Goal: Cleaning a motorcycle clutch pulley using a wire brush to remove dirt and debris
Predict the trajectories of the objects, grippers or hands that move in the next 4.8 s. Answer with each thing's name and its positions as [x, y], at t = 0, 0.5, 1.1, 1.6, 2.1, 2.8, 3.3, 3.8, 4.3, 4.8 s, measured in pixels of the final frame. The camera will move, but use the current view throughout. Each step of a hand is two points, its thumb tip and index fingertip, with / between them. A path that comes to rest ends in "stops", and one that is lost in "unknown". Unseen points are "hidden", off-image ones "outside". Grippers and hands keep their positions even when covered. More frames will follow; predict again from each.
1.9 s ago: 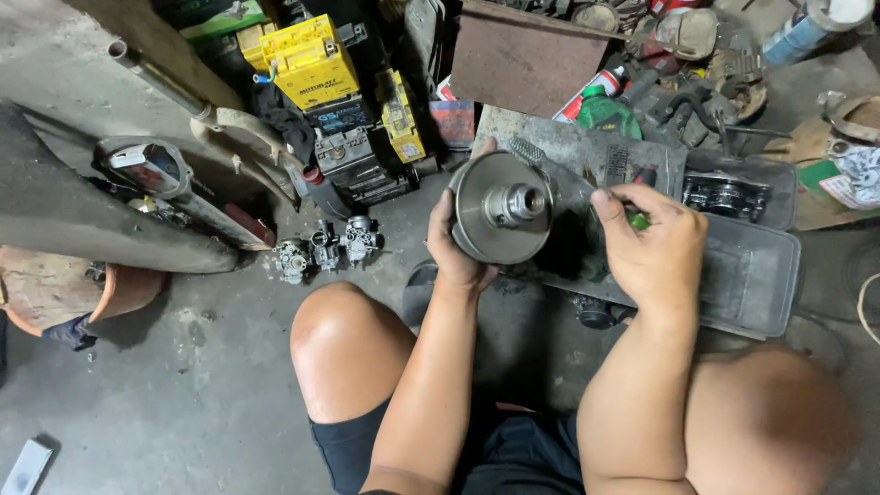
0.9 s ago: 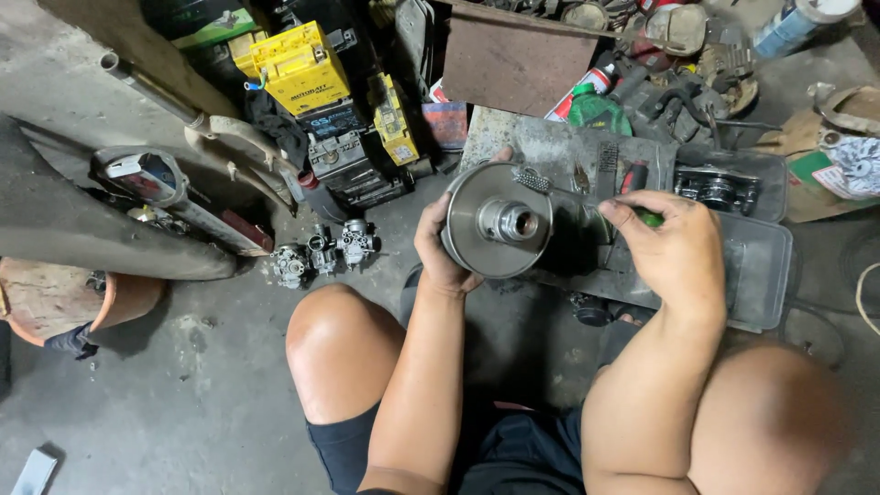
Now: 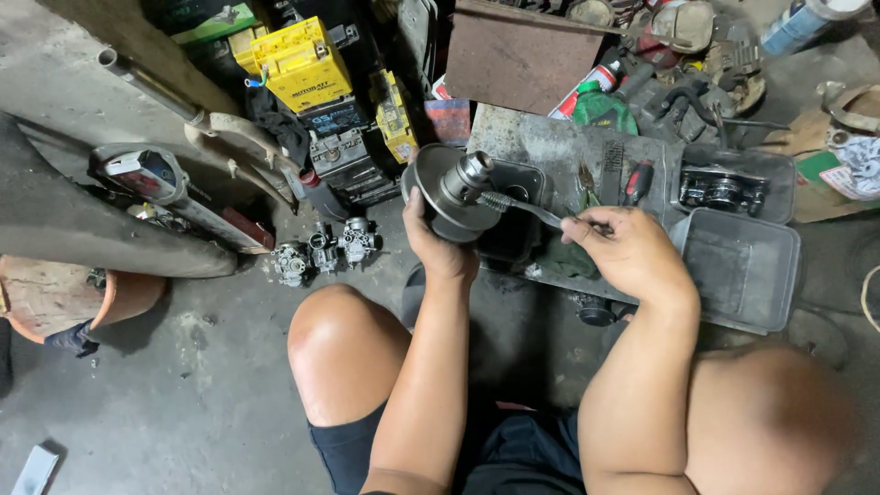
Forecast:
green-handled wire brush: [542, 214] [545, 211] [559, 215] [578, 189] [554, 238] [537, 213] [552, 219] [537, 236] [568, 178] [547, 202]
metal pulley half with long shaft: [443, 220] [469, 223] [465, 223] [513, 179] [500, 177] [457, 229] [485, 173] [489, 180] [517, 189] [462, 221]
metal pulley half with short collar: [459, 187] [475, 190] [476, 187] [494, 198] [480, 195] [474, 187] [465, 193] [470, 192] [493, 200] [468, 187]
left hand: [400, 181]/[425, 162] [438, 174]/[440, 157] [425, 165]/[446, 155] [427, 180]/[464, 169] [415, 183]/[451, 167] [411, 176]/[443, 163] [404, 193]/[425, 140] [398, 186]/[429, 145] [429, 186]/[465, 139] [420, 173]/[443, 163]
right hand: [570, 228]/[572, 238] [561, 223]/[575, 232] [575, 230]/[594, 242] [578, 196]/[586, 203] [578, 251]/[573, 255] [564, 220]/[566, 223] [582, 230]/[581, 237] [558, 243]/[553, 250] [580, 190]/[589, 198] [567, 223]/[566, 217]

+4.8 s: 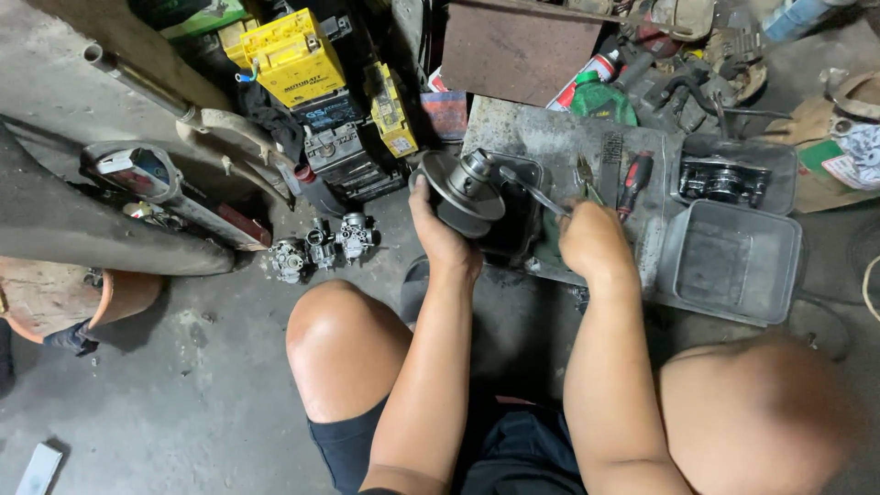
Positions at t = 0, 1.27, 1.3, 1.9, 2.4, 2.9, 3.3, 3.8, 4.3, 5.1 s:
green-handled wire brush: [545, 199] [502, 246] [501, 246] [505, 256] stops
metal pulley half with long shaft: [459, 219] [465, 221] [464, 221] [468, 200] [512, 208] [512, 203] [515, 206] [499, 205] [519, 206] [461, 180]
metal pulley half with short collar: [465, 184] [471, 185] [471, 185] [501, 192] [546, 217] [551, 206] [560, 212] [551, 215] [565, 217] [542, 179]
left hand: [416, 171]/[440, 160] [421, 169]/[443, 166] [421, 169]/[443, 167] [463, 177]/[457, 140] [535, 203]/[521, 154] [526, 220]/[516, 151] [535, 226]/[517, 151] [509, 194]/[497, 151] [532, 216]/[511, 150] [466, 184]/[431, 132]
right hand: [565, 220]/[564, 214] [512, 255]/[518, 232] [514, 255]/[516, 239] [551, 197]/[558, 187] [506, 285]/[533, 157] [518, 259]/[541, 160] [539, 260]/[554, 157] [520, 275]/[547, 167] [557, 231]/[559, 163] [507, 208]/[563, 148]

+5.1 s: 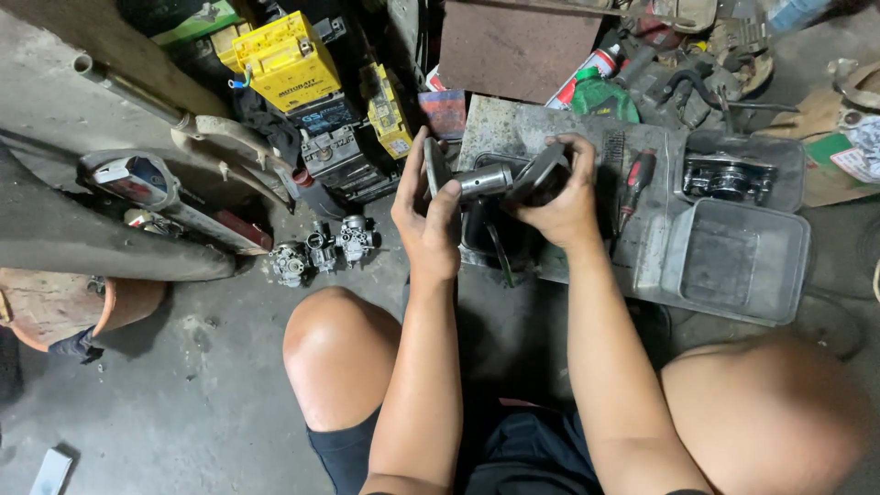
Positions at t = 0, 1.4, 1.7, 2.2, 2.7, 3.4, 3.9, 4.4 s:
green-handled wire brush: [500, 254] [500, 254] [500, 254] [500, 254] [500, 254] [489, 260] [505, 259] [517, 261]
metal pulley half with short collar: [538, 179] [496, 191] stops
left hand: [459, 186]/[423, 133] [467, 183]/[433, 133] [466, 182]/[432, 135] [471, 181]/[437, 134] [456, 173]/[423, 133] [448, 169]/[417, 139] [457, 166]/[425, 138] [463, 167]/[431, 137]
right hand: [505, 207]/[560, 144] [481, 225]/[509, 149] [482, 224]/[507, 145] [491, 233]/[517, 146] [526, 224]/[557, 197] [521, 267]/[530, 263] [533, 263]/[541, 261] [544, 261]/[537, 256]

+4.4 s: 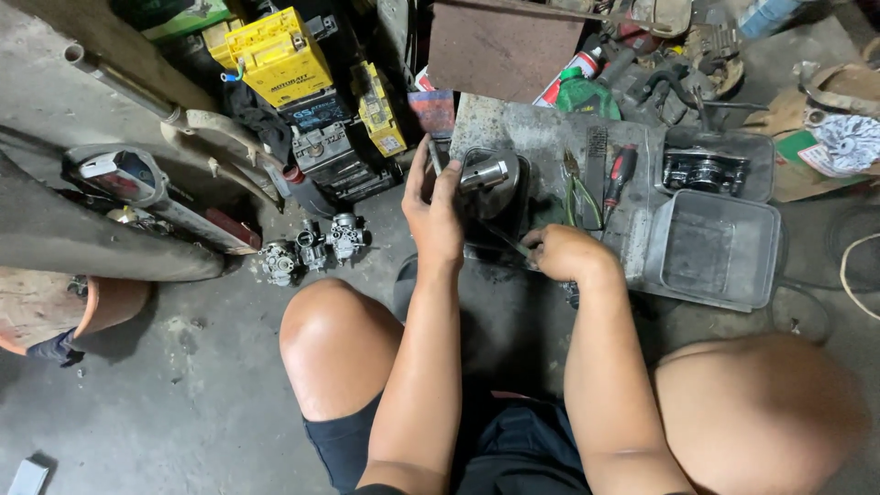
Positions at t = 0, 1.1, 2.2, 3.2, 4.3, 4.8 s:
green-handled wire brush: [514, 243] [528, 226] [544, 182] [539, 189] [569, 187] [577, 199]
metal pulley half with long shaft: [459, 176] [443, 185] [439, 180] [448, 180] [443, 186] [456, 185]
left hand: [458, 160]/[427, 133] [400, 158]/[414, 143] [424, 168]/[395, 140] [451, 179]/[409, 138] [409, 190]/[411, 134] [430, 179]/[436, 125]
right hand: [535, 254]/[529, 251] [557, 229]/[551, 224] [573, 203]/[561, 186] [565, 221]/[550, 199] [601, 208]/[584, 199] [612, 211]/[594, 201]

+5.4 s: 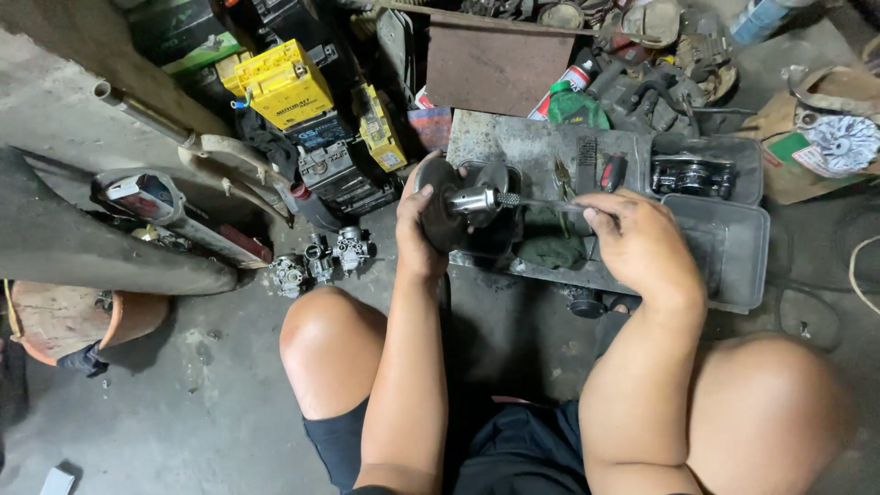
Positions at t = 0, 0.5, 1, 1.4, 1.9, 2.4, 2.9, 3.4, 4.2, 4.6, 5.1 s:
green-handled wire brush: [558, 205] [576, 184] [558, 149] [537, 142] [545, 135] [567, 121] [540, 142] [555, 195] [563, 209] [556, 216] [563, 200]
metal pulley half with long shaft: [450, 202] [447, 204] [454, 198] [461, 194] [470, 194] [476, 171] [465, 180] [443, 176] [470, 198] [461, 192] [462, 193]
left hand: [427, 186]/[437, 149] [412, 174]/[447, 151] [415, 157]/[457, 144] [430, 145]/[466, 155] [439, 143]/[480, 160] [490, 182]/[457, 148] [455, 167]/[464, 160] [437, 163]/[451, 156] [471, 202]/[460, 161] [463, 194]/[452, 157] [465, 190]/[449, 162]
right hand: [592, 212]/[574, 206] [600, 200]/[593, 191] [583, 180]/[576, 172] [530, 183]/[535, 174] [524, 190]/[528, 177] [534, 172]/[537, 161] [517, 183]/[520, 173] [576, 207]/[570, 200] [578, 213]/[579, 206] [564, 216]/[562, 222] [568, 210]/[569, 203]

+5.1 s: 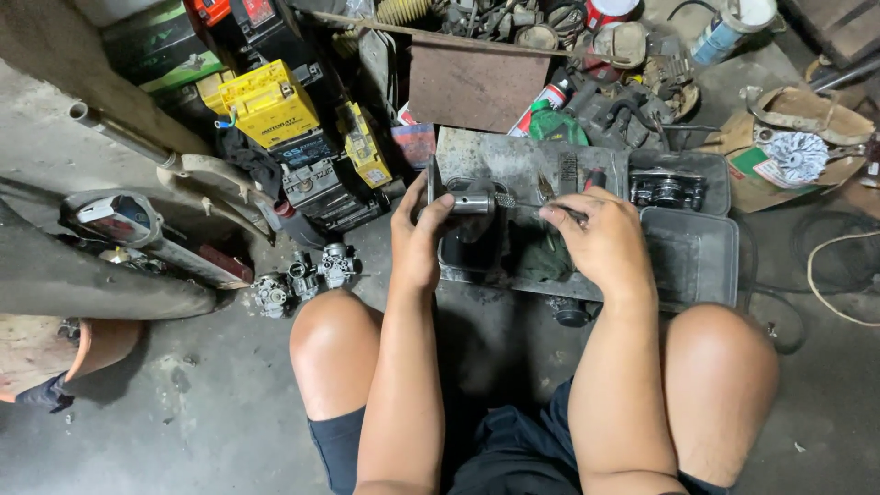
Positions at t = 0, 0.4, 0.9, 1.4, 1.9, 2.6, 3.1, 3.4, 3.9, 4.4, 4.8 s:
green-handled wire brush: [542, 205] [539, 224] [543, 205] [547, 197] [536, 222] [544, 212] [536, 216] [538, 221] [534, 216] stops
left hand: [451, 197]/[432, 171] [450, 203]/[438, 171] [434, 197]/[440, 179] [384, 188]/[434, 184] [406, 194]/[439, 189] [423, 188]/[448, 192] [432, 191]/[443, 190] [432, 198]/[440, 190] [432, 201]/[441, 186] [433, 198]/[436, 177] [435, 196]/[439, 176]
right hand: [547, 214]/[547, 208] [546, 217]/[544, 230] [548, 211]/[551, 205] [563, 196]/[556, 213] [547, 220]/[547, 225] [543, 218]/[556, 206] [541, 224]/[554, 223] [543, 240]/[554, 229] [551, 223]/[550, 221] [548, 226]/[544, 232] [547, 232]/[543, 234]

